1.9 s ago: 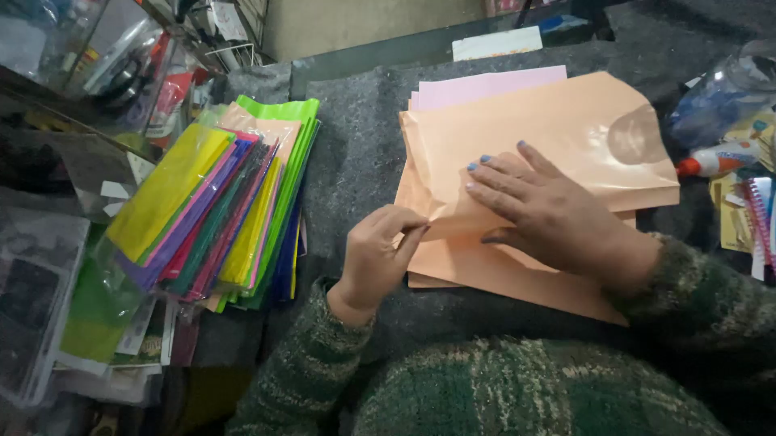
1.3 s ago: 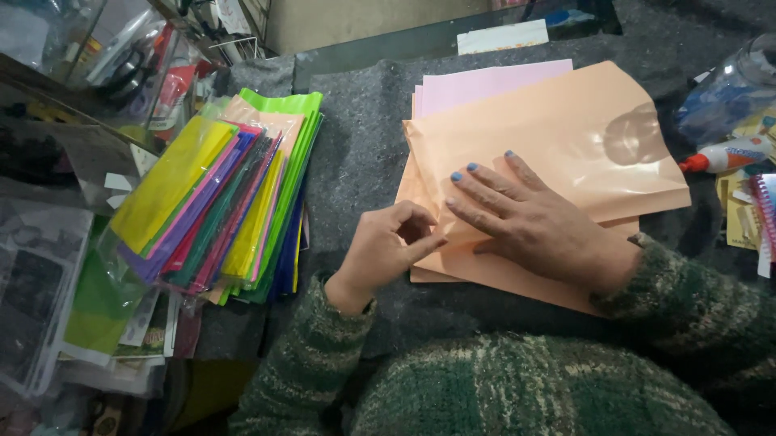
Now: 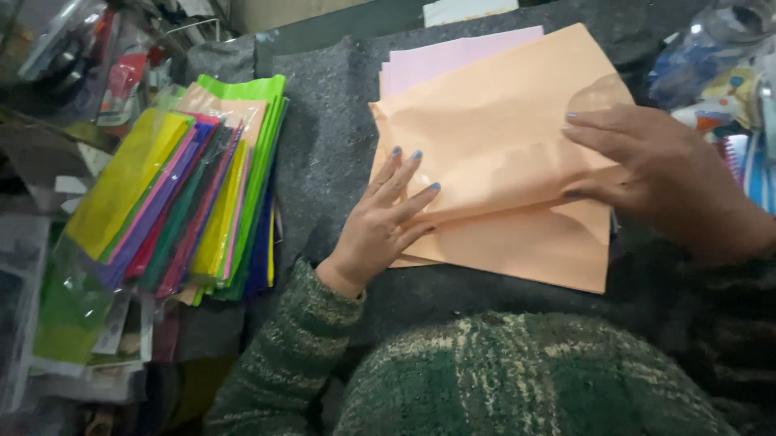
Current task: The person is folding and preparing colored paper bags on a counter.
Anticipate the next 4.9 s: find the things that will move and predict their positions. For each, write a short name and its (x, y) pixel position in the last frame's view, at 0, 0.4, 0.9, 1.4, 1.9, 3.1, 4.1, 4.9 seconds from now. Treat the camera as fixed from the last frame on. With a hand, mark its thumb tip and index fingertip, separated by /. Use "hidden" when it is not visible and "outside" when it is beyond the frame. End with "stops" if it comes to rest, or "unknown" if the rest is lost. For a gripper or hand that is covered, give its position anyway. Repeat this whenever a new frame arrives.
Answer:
glossy peach paper bag: (507, 136) (509, 125) (503, 123) (514, 125) (509, 123) (499, 121) stops
left hand: (433, 230)/(438, 191) (431, 220)/(440, 196) (427, 221)/(432, 185) (415, 223)/(406, 214) (407, 215)/(400, 210) (439, 206)/(442, 188) (444, 194)/(454, 189) (445, 197)/(456, 190)
right hand: (571, 197)/(573, 126) (654, 165)/(657, 117) (659, 160)/(650, 141) (672, 147)/(666, 142) (671, 139)/(668, 140) (646, 149)/(643, 147) (650, 151)/(662, 147) (570, 176)/(586, 160)

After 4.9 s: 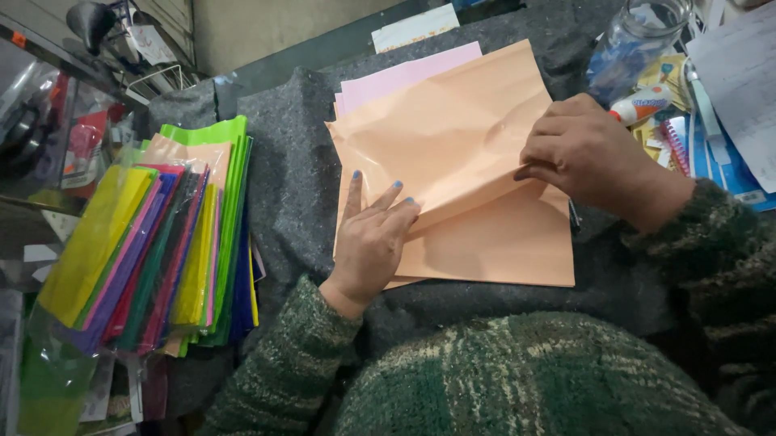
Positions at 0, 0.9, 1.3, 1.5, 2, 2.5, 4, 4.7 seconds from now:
glossy peach paper bag: (444, 143) (446, 141) (447, 143) (448, 143) (449, 141) (450, 143) (450, 144) (459, 149)
left hand: (407, 217)/(416, 210) (423, 221)/(427, 211) (424, 221)/(426, 213) (424, 219)/(424, 212) (424, 219)/(425, 210) (416, 229)/(419, 230) (417, 237)/(418, 238) (388, 241)/(354, 200)
right hand: (520, 182)/(531, 166) (452, 218)/(460, 214) (544, 180)/(551, 162) (614, 148)/(613, 135) (564, 175)/(566, 158) (572, 189)/(561, 180) (536, 259)/(542, 170) (441, 241)/(431, 230)

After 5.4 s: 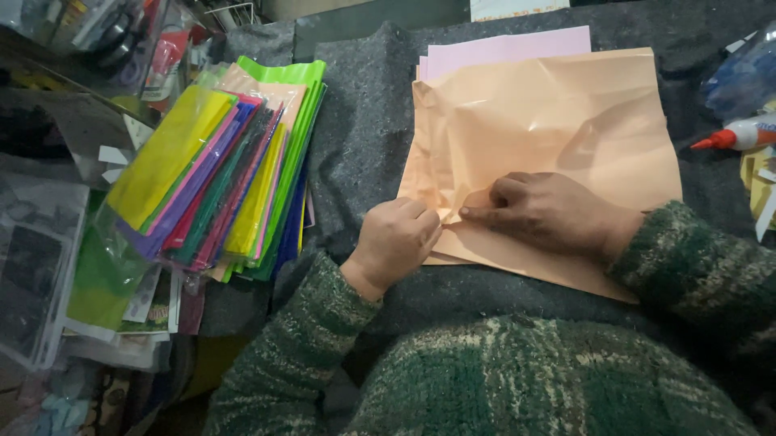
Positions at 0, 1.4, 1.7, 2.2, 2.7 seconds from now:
glossy peach paper bag: (543, 136) (545, 129) (536, 131) (535, 130) (531, 119)
left hand: (441, 226)/(427, 232) (428, 220)/(416, 214) (421, 213)/(412, 210) (420, 212)/(409, 207) (416, 210)/(406, 207)
right hand: (501, 226)/(463, 215) (511, 224)/(477, 199) (662, 118)/(666, 85) (675, 127)/(669, 98) (690, 107)/(686, 82)

